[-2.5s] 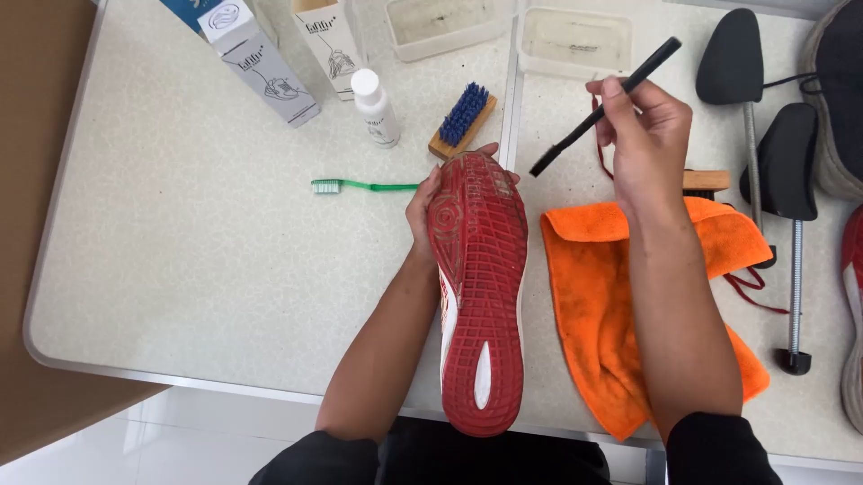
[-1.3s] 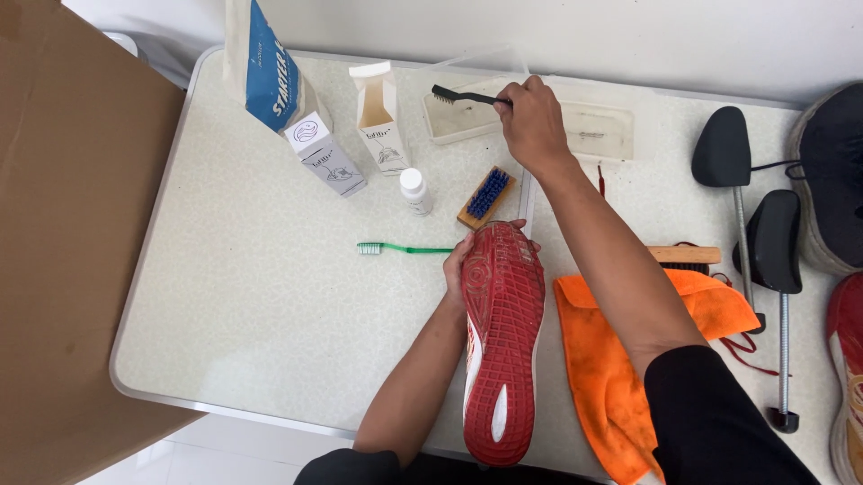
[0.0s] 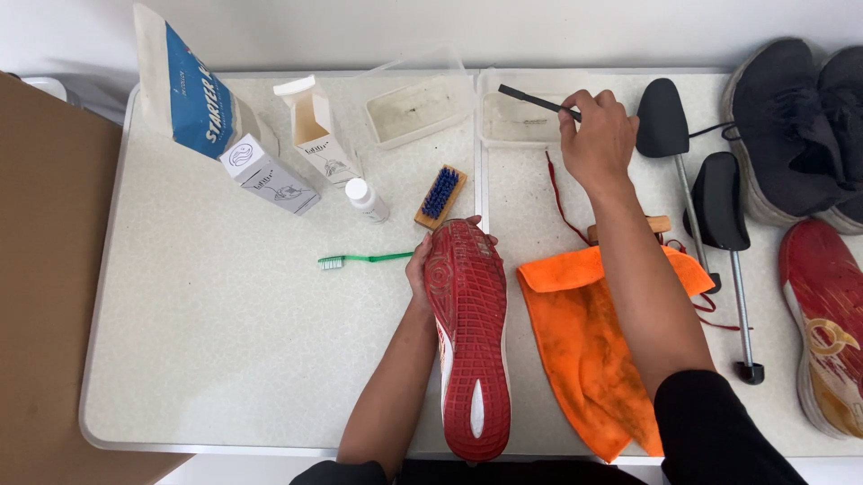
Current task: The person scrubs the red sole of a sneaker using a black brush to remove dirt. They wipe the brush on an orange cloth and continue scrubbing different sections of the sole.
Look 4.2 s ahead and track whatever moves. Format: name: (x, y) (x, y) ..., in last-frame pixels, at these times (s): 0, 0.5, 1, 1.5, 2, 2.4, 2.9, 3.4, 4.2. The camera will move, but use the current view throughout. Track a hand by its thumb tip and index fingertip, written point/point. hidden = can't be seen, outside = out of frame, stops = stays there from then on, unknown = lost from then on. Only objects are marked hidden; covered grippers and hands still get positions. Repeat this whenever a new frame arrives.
red-soled sneaker: (469, 337) (469, 336) (460, 330) (470, 347) (472, 357) (479, 358) (489, 367) (497, 387) (493, 395)
long black brush: (561, 109) (549, 104) (571, 104) (587, 155) (525, 213) (518, 234) (519, 213) (535, 210) (538, 267)
left hand: (426, 232)/(475, 216) (430, 235)/(476, 219) (410, 233)/(473, 214) (425, 248)/(491, 229) (431, 259)/(496, 242) (453, 265)/(511, 244) (464, 285)/(519, 260) (480, 317)/(527, 285) (468, 317)/(519, 291)
right hand: (566, 115)/(568, 109) (565, 106)/(558, 108) (592, 118)/(606, 106) (629, 147)/(626, 128) (535, 171)/(523, 191) (517, 194)/(508, 213) (515, 175)/(493, 152) (540, 174)/(517, 136) (519, 278)/(536, 185)

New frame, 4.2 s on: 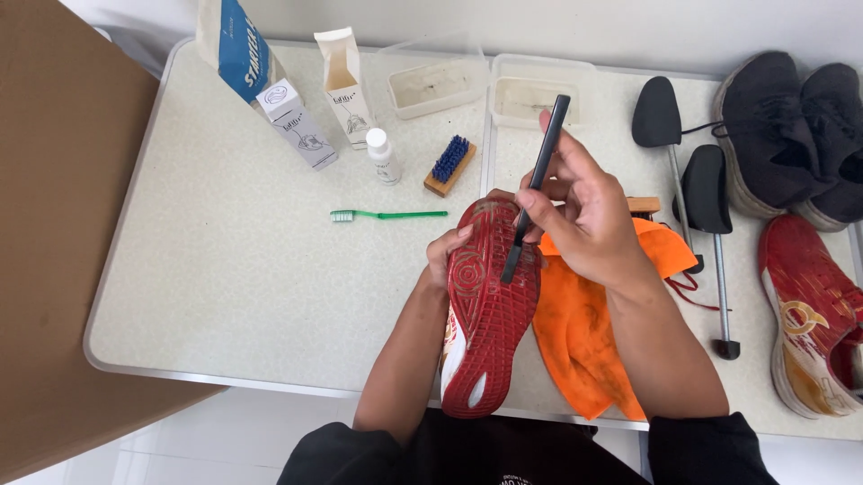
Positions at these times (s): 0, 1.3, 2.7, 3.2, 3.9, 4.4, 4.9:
red-soled sneaker: (487, 304) (486, 302) (483, 310) (473, 308) stops
long black brush: (537, 186) (538, 159) (545, 151) (533, 159) (518, 167) (523, 165) (532, 157)
left hand: (471, 229)/(518, 214) (472, 245)/(508, 223) (464, 235)/(521, 233) (460, 218)/(514, 221) (454, 217)/(515, 217) (462, 214)/(518, 217) (452, 216)/(513, 218)
right hand: (519, 193)/(541, 112) (536, 158)/(514, 122) (538, 146)/(540, 124) (530, 141)/(537, 136) (519, 152)/(521, 140) (525, 149)/(527, 140) (532, 142)/(535, 128)

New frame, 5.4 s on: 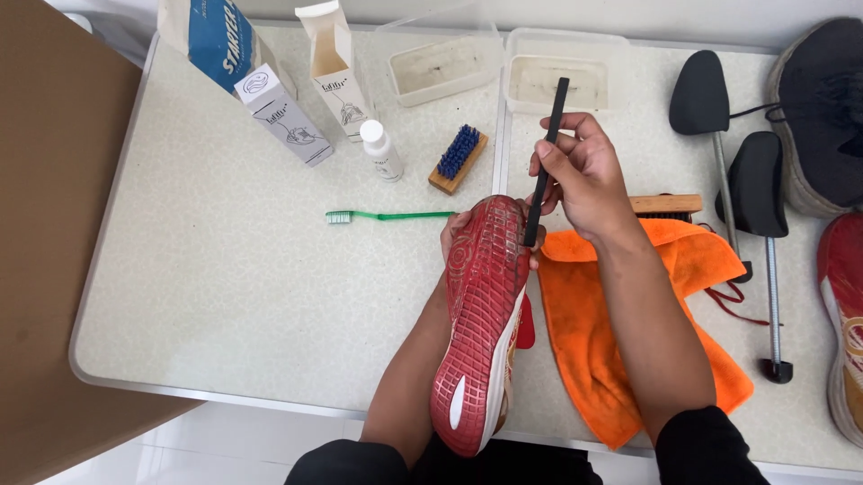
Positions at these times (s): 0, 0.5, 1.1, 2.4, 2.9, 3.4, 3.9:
red-soled sneaker: (480, 323) (476, 322) (486, 334) (524, 339) (500, 347) (500, 358) (503, 361)
long black brush: (546, 162) (536, 162) (536, 160) (578, 234) (572, 261) (557, 255) (554, 254)
left hand: (473, 203)/(534, 205) (463, 211)/(532, 215) (474, 228)/(538, 231) (488, 268)/(551, 258) (481, 263)/(534, 251) (480, 267)/(539, 270) (490, 270)/(545, 265)
right hand: (541, 145)/(545, 127) (536, 143)/(537, 130) (532, 140)/(531, 130) (600, 245)/(599, 231) (600, 278)/(560, 242) (580, 268)/(546, 238) (579, 261)/(541, 236)

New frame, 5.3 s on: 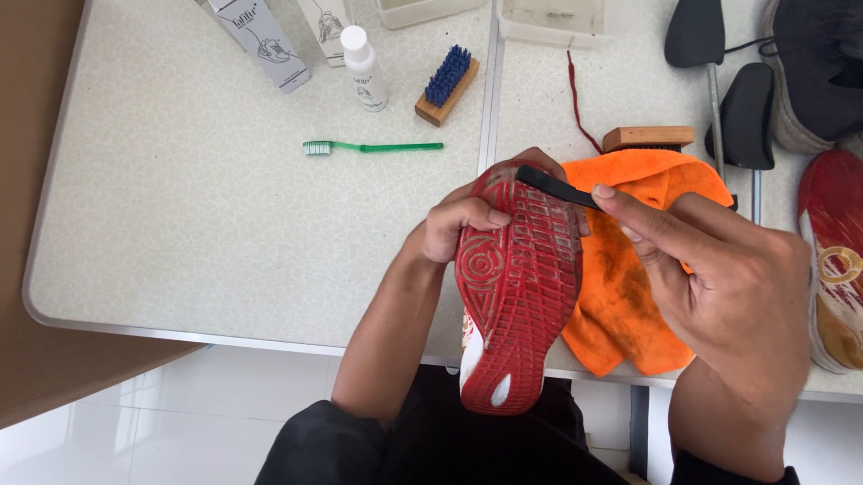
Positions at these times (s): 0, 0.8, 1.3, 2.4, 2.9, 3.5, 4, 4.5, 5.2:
red-soled sneaker: (516, 286) (515, 266) (511, 252) (519, 246) (520, 247) (502, 228) (481, 229) (493, 230) (483, 240)
long black brush: (620, 209) (612, 221) (612, 226) (633, 216) (636, 238) (666, 134) (607, 39) (554, 65) (549, 83)
left hand: (503, 226)/(562, 194) (487, 213)/(543, 161) (478, 200)/(539, 150) (498, 192)/(562, 161) (501, 203)/(566, 168) (470, 137)/(549, 122) (455, 116)/(513, 104) (480, 117)/(535, 120) (482, 129)/(530, 126)
right hand: (654, 209)/(607, 190) (628, 225)/(606, 195) (618, 233)/(603, 202) (637, 223)/(628, 189) (644, 247)/(637, 215) (687, 202)/(649, 153) (614, 31)/(593, 3) (560, 32)/(528, 18) (537, 65)/(535, 72)

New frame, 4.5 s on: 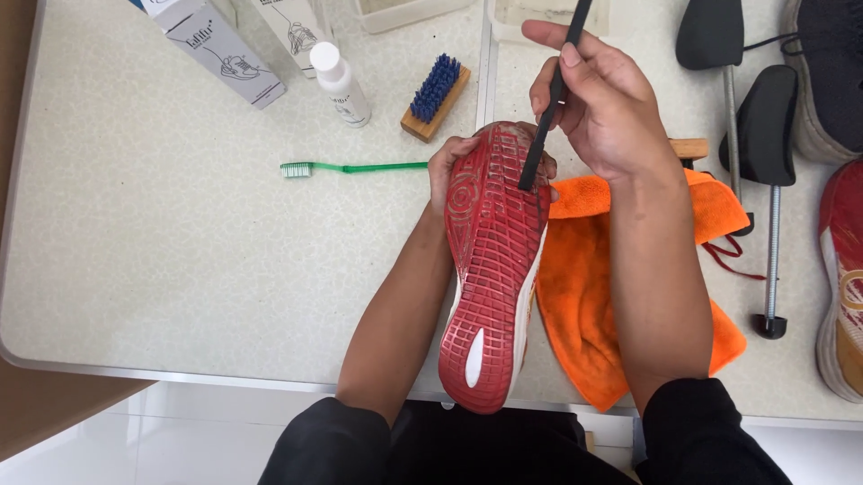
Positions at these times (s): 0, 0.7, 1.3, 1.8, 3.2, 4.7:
red-soled sneaker: (491, 264) (479, 273) (478, 270) (490, 272) (503, 277) (503, 268)
long black brush: (557, 84) (551, 106) (532, 115) (541, 91) (506, 133) (549, 104)
left hand: (474, 140)/(535, 143) (476, 151)/(530, 148) (471, 149)/(503, 168) (487, 149)/(536, 151) (489, 139)/(495, 170) (484, 141)/(538, 133)
right hand: (564, 49)/(527, 29) (537, 88)/(535, 92) (513, 108)/(516, 101) (534, 64)/(535, 67) (489, 126)/(496, 108) (532, 91)/(558, 76)

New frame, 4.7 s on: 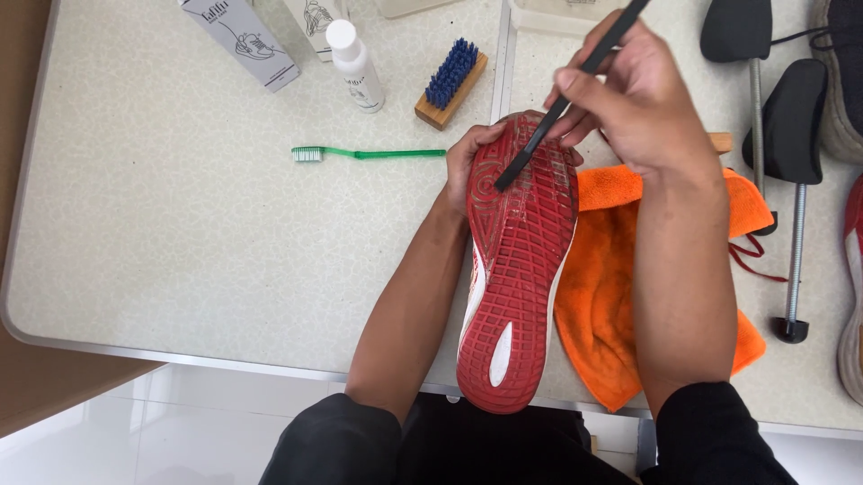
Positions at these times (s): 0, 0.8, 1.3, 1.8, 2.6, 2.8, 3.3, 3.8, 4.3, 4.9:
red-soled sneaker: (516, 260) (518, 244) (519, 249) (510, 265) (505, 269) (511, 271) (505, 263) (489, 291) (475, 303) (471, 300)
long black brush: (572, 89) (614, 71) (604, 78) (539, 95) (558, 90) (565, 94) (617, 117) (633, 223) (584, 232) (604, 205)
left hand: (501, 128)/(558, 121) (475, 118)/(526, 99) (482, 125)/(536, 110) (504, 129)/(543, 137) (505, 132)/(561, 137) (512, 135)/(570, 137) (478, 126)/(543, 125) (502, 132)/(574, 168) (477, 150)/(556, 162) (488, 164)/(566, 164)
right hand: (554, 75)/(582, 60) (614, 49)/(637, 38) (596, 52)/(622, 43) (529, 74)/(533, 28) (546, 68)/(552, 23) (552, 75)/(563, 30) (625, 102)/(599, 113) (640, 244)/(661, 221) (599, 239)/(596, 225) (612, 202)/(602, 197)

